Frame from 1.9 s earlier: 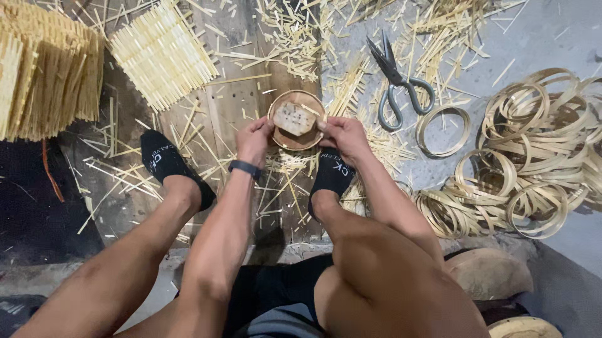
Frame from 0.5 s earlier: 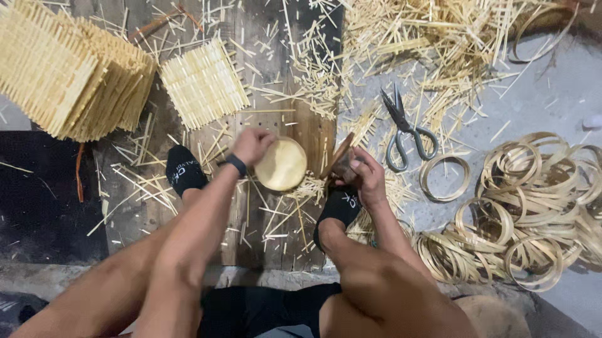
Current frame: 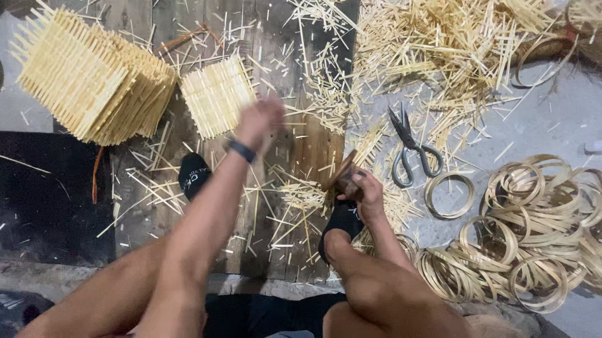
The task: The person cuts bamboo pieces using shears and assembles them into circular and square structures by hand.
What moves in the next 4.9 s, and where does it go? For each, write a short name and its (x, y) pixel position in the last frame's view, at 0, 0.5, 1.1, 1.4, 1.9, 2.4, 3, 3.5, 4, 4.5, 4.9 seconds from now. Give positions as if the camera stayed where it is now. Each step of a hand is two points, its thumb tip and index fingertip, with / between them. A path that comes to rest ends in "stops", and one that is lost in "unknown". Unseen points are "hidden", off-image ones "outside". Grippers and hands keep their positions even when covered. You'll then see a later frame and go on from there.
round wooden mold with block handle: (343, 174) (313, 165) (313, 160) hidden hidden hidden hidden hidden hidden hidden hidden
square woven bamboo mat: (219, 96) (219, 96) (226, 80) (319, 153) (312, 164) (311, 160) (315, 158) (311, 159) (316, 152) stops
bamboo strip ring: (450, 195) (450, 195) (450, 195) (450, 195) (450, 195) (450, 195) (450, 195) (454, 204) (449, 205) (491, 185) (448, 228)
left hand: (278, 106)/(280, 113) (286, 158)/(275, 144) (236, 116)/(233, 118) (329, 190)/(328, 186) (288, 167)/(280, 161) (289, 168)/(281, 163) (303, 190)/(315, 172) (308, 192)/(314, 171) (330, 186)/(332, 168) (388, 204)/(397, 182) (369, 184)/(372, 183)
right hand: (358, 178)/(349, 170) (332, 173)/(329, 172) (341, 171)/(335, 175) (339, 178)/(348, 178) (332, 171)/(339, 166) (336, 167)/(341, 159) (358, 159)/(355, 162) (429, 212)/(442, 210) (433, 215)/(432, 211) (424, 194)/(418, 189) (402, 193)/(415, 184)

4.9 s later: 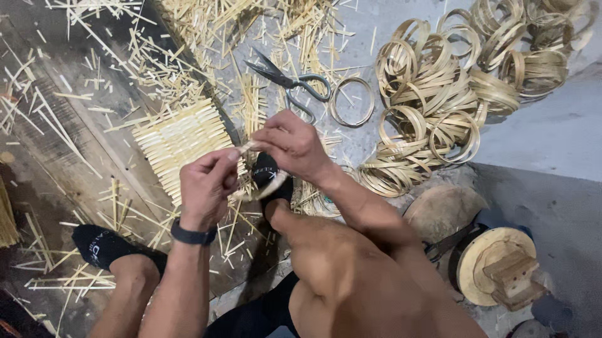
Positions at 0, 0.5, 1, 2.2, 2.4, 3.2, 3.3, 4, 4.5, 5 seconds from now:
bamboo strip ring: (258, 171) (241, 203) (178, 183) (158, 166) (160, 163) (169, 167) (168, 164) (163, 175) (163, 164) (175, 158)
left hand: (230, 153)/(236, 149) (177, 134)/(205, 175) (140, 142)/(157, 155) (156, 161)/(149, 157) (156, 161)/(147, 157) (162, 163)/(152, 161) (161, 161)/(151, 158) (161, 144)/(149, 138) (171, 122)/(173, 124) (178, 120)/(176, 130)
right hand: (254, 144)/(258, 129) (210, 176)/(214, 171) (227, 125)/(219, 143) (206, 130)/(207, 121) (208, 132)/(210, 124) (210, 133)/(212, 126) (210, 133)/(212, 127) (201, 156)/(209, 166) (204, 165)/(210, 174) (198, 124)/(214, 132)

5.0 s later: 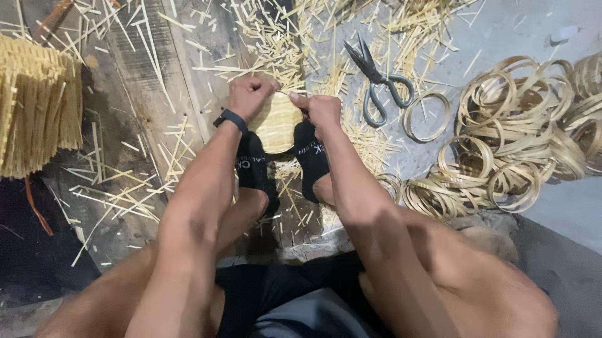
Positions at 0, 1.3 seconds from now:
large metal shears: (377, 80) (350, 120)
left hand: (275, 85)/(267, 93) (280, 132)/(291, 107)
right hand: (292, 95)/(302, 108) (340, 143)/(354, 142)

